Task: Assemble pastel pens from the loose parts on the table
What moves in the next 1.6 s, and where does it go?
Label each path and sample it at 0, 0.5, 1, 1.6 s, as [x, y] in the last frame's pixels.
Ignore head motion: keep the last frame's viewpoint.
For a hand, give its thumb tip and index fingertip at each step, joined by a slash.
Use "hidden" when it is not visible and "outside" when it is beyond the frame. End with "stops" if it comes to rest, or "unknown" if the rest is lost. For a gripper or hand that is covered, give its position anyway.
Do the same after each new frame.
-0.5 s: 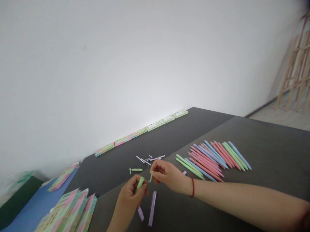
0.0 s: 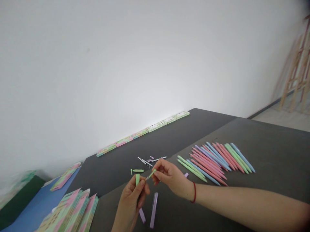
green pen barrel: [138, 180] [138, 180] [140, 181] [142, 186]
thin green pen insert: [151, 175] [152, 175] [151, 179] [151, 182]
right hand: [152, 172]/[155, 173] [153, 173]/[155, 173] [153, 182]/[150, 179] [153, 183]/[153, 186]

